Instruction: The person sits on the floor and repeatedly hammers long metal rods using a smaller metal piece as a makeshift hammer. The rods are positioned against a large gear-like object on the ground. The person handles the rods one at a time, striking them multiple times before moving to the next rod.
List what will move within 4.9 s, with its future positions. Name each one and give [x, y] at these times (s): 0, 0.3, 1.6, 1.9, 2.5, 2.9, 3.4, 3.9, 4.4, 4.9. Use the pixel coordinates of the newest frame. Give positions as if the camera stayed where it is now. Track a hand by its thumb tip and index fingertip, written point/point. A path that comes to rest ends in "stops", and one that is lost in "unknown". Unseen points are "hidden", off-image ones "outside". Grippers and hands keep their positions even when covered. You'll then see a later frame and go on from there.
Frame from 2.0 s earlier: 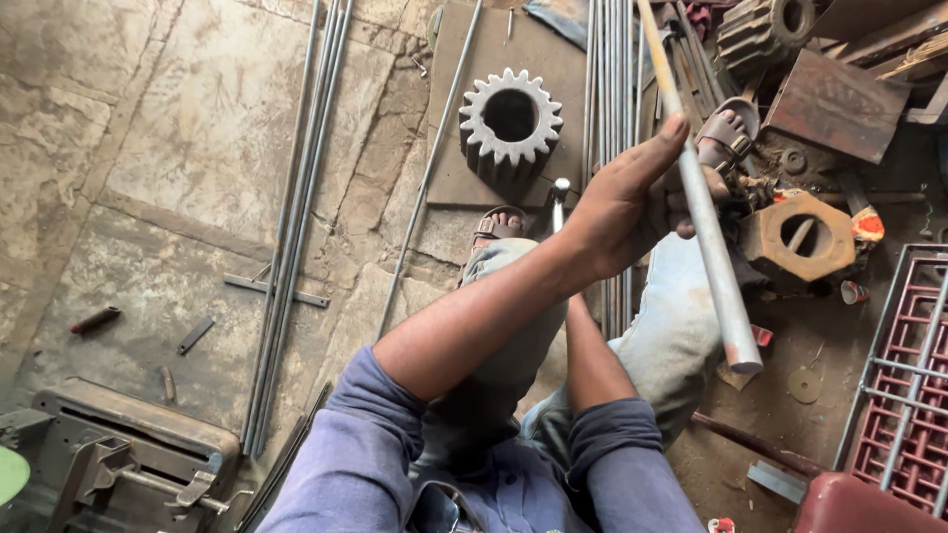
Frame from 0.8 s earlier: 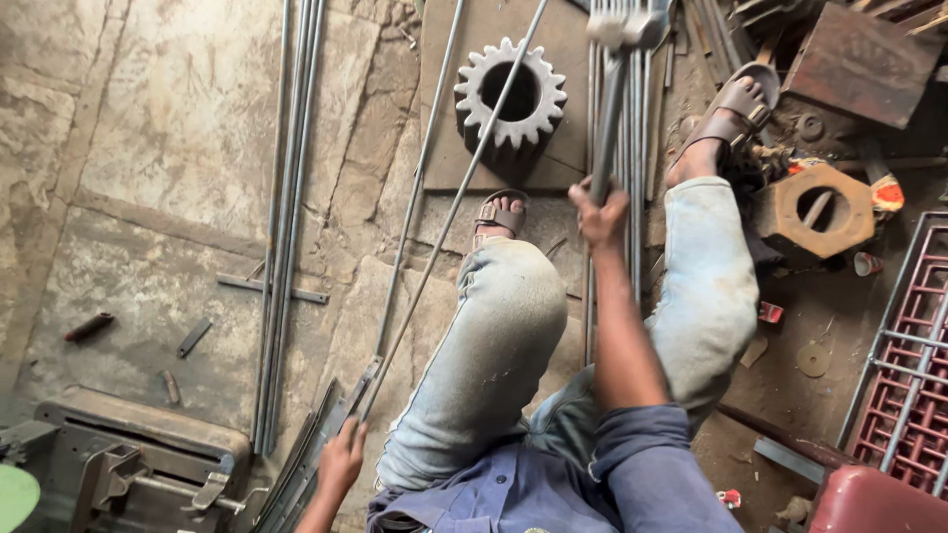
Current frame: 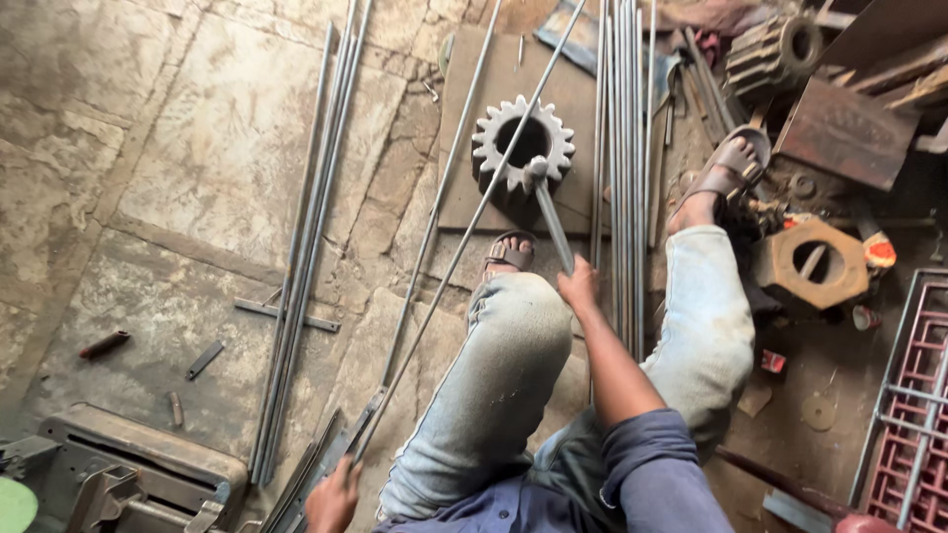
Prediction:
long metal rod: [490, 188] [498, 139] [526, 120] [525, 111] [538, 93] [626, 34] [644, 31] [530, 124] [527, 145] [527, 133]
metal-handled hammer: [551, 219] [545, 213] [552, 217] [551, 218] [547, 230] [557, 262] [555, 264] [564, 228] [584, 133] [566, 215]
left hand: [362, 461]/[354, 452] [418, 348]/[410, 331] [423, 338]/[447, 322] [451, 322]/[441, 308] [496, 224]/[504, 236] [626, 75]/[643, 100] [638, 42]/[665, 79] [495, 225]/[493, 247] [470, 268]/[464, 275] [480, 267]/[466, 266]
right hand: [562, 274]/[568, 262] [557, 272]/[571, 260] [554, 274]/[570, 264] [553, 277]/[569, 267] [550, 286]/[565, 277] [551, 294]/[561, 290] [550, 295]/[559, 292] [552, 279]/[563, 284] [576, 187]/[577, 200] [567, 264]/[583, 261]

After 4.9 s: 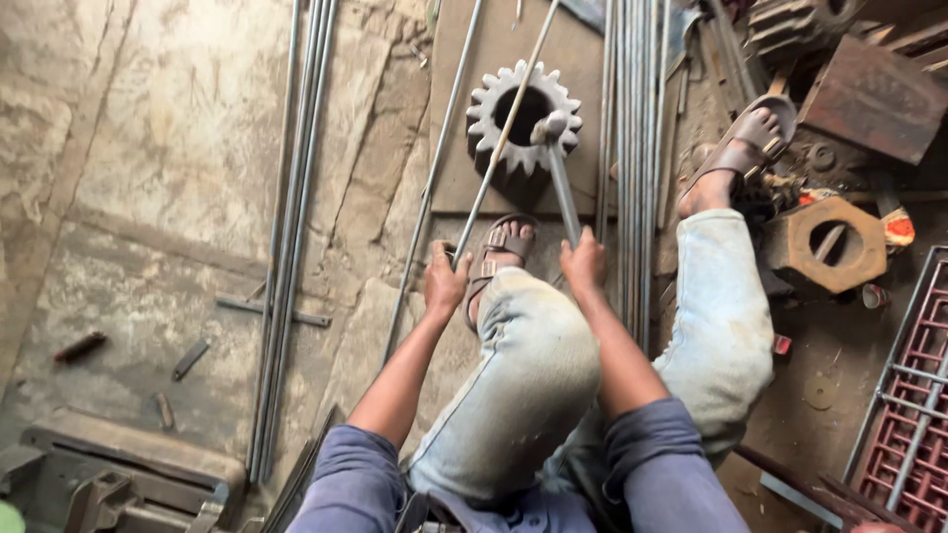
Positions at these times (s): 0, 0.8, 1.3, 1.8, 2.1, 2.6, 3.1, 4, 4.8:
long metal rod: [521, 92] outside [575, 12] [549, 60] [545, 27] [660, 62] [642, 151] hidden hidden
metal-handled hammer: [561, 182] [560, 224] [561, 216] [573, 230] [571, 268] [576, 302] [572, 284] [569, 283] [555, 275]
left hand: [467, 246]/[452, 244] outside/[706, 12] [563, 112]/[565, 135] [443, 244]/[435, 243] [420, 215]/[406, 211] [557, 218]/[537, 212] [608, 360]/[587, 357] [358, 189]/[365, 188] [387, 205]/[394, 211]
right hand: [562, 239]/[579, 235] [555, 255]/[572, 248] [557, 254]/[574, 245] [552, 281]/[552, 278] [543, 299]/[549, 307] [595, 254]/[585, 254] [605, 236]/[616, 227] [554, 293]/[567, 260] [537, 280]/[549, 261]

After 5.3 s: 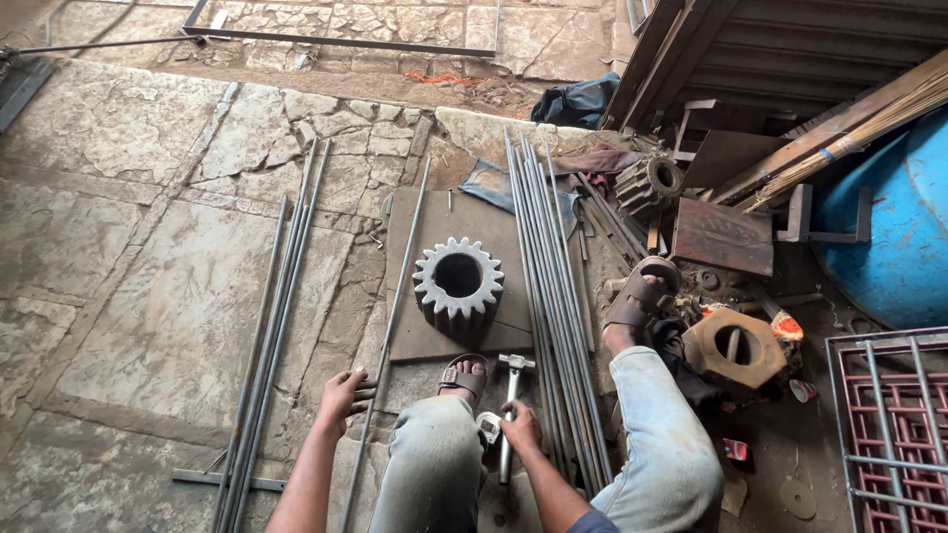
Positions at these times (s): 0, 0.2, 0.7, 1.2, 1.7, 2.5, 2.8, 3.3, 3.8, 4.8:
metal-handled hammer: [510, 410] [516, 398] [529, 369] [526, 358] [523, 357] stops
long metal rod: hidden hidden [274, 332] [273, 319] [278, 312] [351, 311] [412, 258] [445, 226] [436, 248] [504, 168]
left hand: [362, 367]/[368, 374] [352, 369]/[355, 375] [283, 450]/[231, 451] [264, 474]/[221, 479] [262, 477]/[250, 477] [341, 476]/[346, 489] [386, 395]/[388, 394] [394, 376]/[389, 365] [359, 436]/[356, 428] [512, 229]/[527, 222]
right hand: [497, 414]/[501, 399] [508, 404]/[504, 385] [535, 379]/[530, 369] [532, 360]/[530, 352] [530, 361]/[527, 353] [526, 363]/[525, 355] [527, 363]/[523, 352] [527, 360]/[525, 351] [526, 362]/[523, 352] [520, 363]/[517, 354]

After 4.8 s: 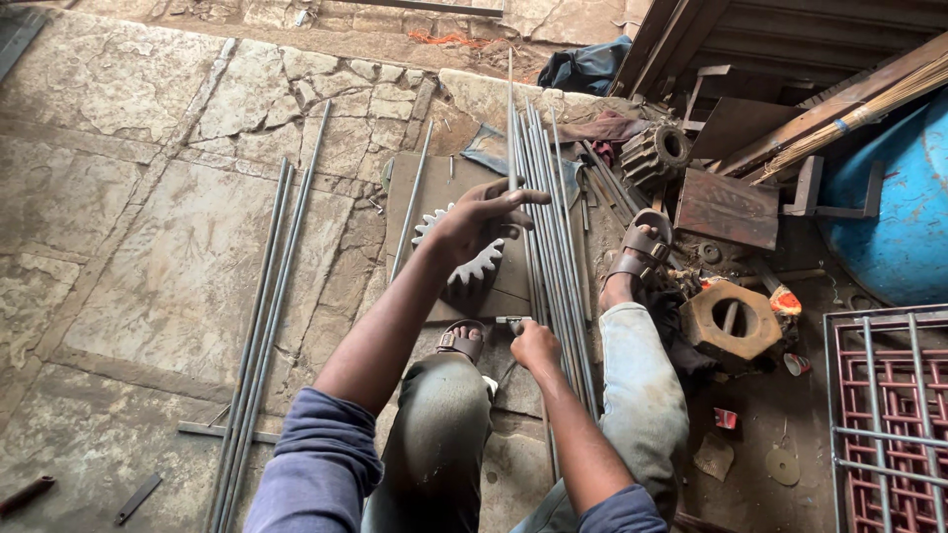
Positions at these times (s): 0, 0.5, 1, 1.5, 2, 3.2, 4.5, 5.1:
metal-handled hammer: [520, 330] [519, 331] [518, 331] [519, 330] [518, 329] [519, 334] [506, 344] [505, 342]
long metal rod: [511, 136] [529, 132] [530, 148] [532, 150] [531, 150] [527, 157] [519, 159] [508, 153]
left hand: [516, 196]/[532, 190] [548, 190]/[555, 194] [545, 214]/[552, 206] [544, 222]/[552, 209] [545, 222]/[551, 210] [539, 221]/[550, 210] [524, 222]/[546, 224] [508, 210]/[525, 219]
right hand: [522, 338]/[520, 330] [522, 339]/[518, 330] [520, 338]/[517, 330] [519, 337]/[517, 329] [520, 338]/[518, 328] [510, 333]/[517, 333] [493, 358]/[507, 331] [501, 362]/[501, 339]

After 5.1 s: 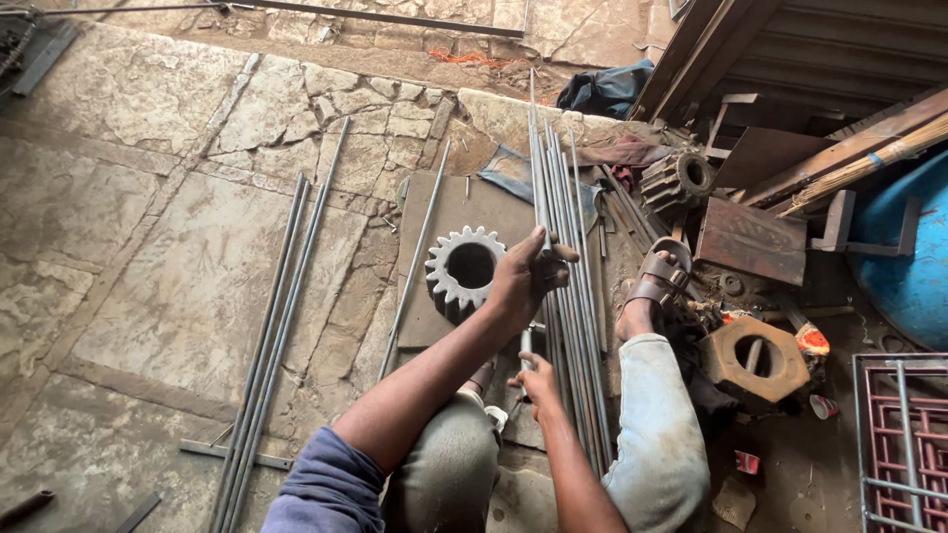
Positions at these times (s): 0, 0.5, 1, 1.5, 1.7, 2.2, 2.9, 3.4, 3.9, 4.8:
metal-handled hammer: [526, 355] [542, 328] [543, 327] [552, 323] [545, 330] [528, 333] [528, 335] hidden hidden [518, 366]
long metal rod: [538, 170] [533, 165] [530, 175] [543, 210] [545, 205] [522, 190] [507, 189] [532, 182] [535, 172] [475, 221]
left hand: [537, 229]/[554, 238] [520, 227]/[527, 238] [512, 259]/[526, 265] [551, 288]/[568, 283] [545, 290]/[567, 281] [513, 285]/[538, 267] [493, 287]/[511, 266] [532, 288]/[560, 275] [548, 228]/[568, 241] [444, 363]/[447, 377]
right hand: [522, 375]/[522, 351] [548, 324]/[544, 314] [545, 319]/[544, 316] [543, 326]/[545, 319] [539, 329]/[533, 332] [533, 331]/[531, 345] [529, 336]/[524, 338] [523, 336]/[518, 332] [507, 351]/[518, 344] [517, 389]/[531, 370]

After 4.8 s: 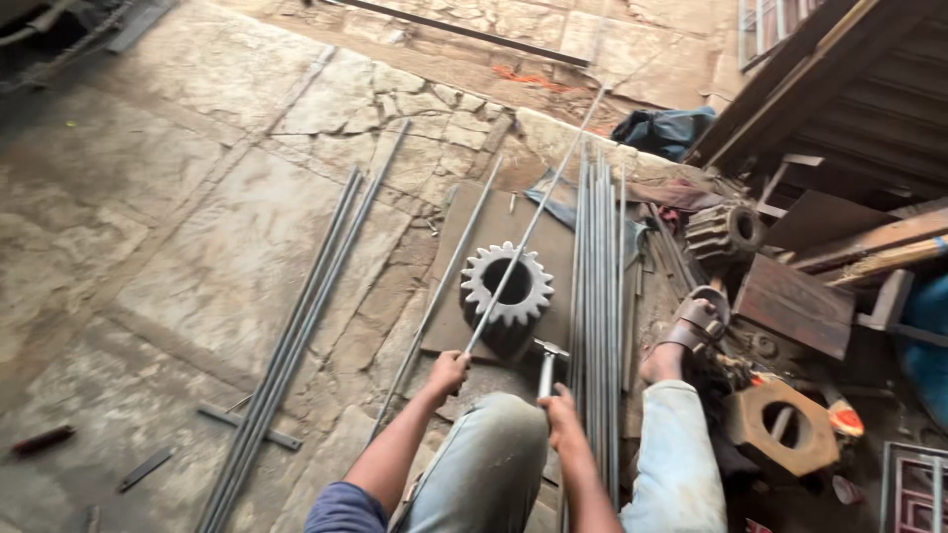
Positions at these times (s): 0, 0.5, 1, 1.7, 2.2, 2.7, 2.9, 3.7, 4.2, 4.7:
metal-handled hammer: [547, 373] [551, 399] [605, 309] [550, 294] [570, 364] [574, 396] [577, 403] [574, 389] [580, 377] [589, 375]
long metal rod: [535, 222] [555, 215] [543, 249] [536, 271] [543, 245] [552, 232] [549, 236] [539, 213] [545, 215] [543, 221]
left hand: [476, 354]/[475, 367] [476, 359]/[471, 367] [491, 332]/[484, 343] [472, 369]/[467, 376] [450, 401]/[438, 403] [426, 386]/[441, 397] [425, 383]/[433, 392] [469, 342]/[473, 345] [457, 360]/[453, 380] [459, 357]/[458, 363]
right hand: [542, 395]/[558, 380] [554, 404]/[530, 421] [587, 351]/[577, 348] [555, 320]/[564, 320] [571, 389]/[578, 392] [557, 405]/[565, 391] [564, 404]/[565, 382] [575, 403]/[575, 385] [588, 380]/[579, 373] [606, 377]/[598, 363]

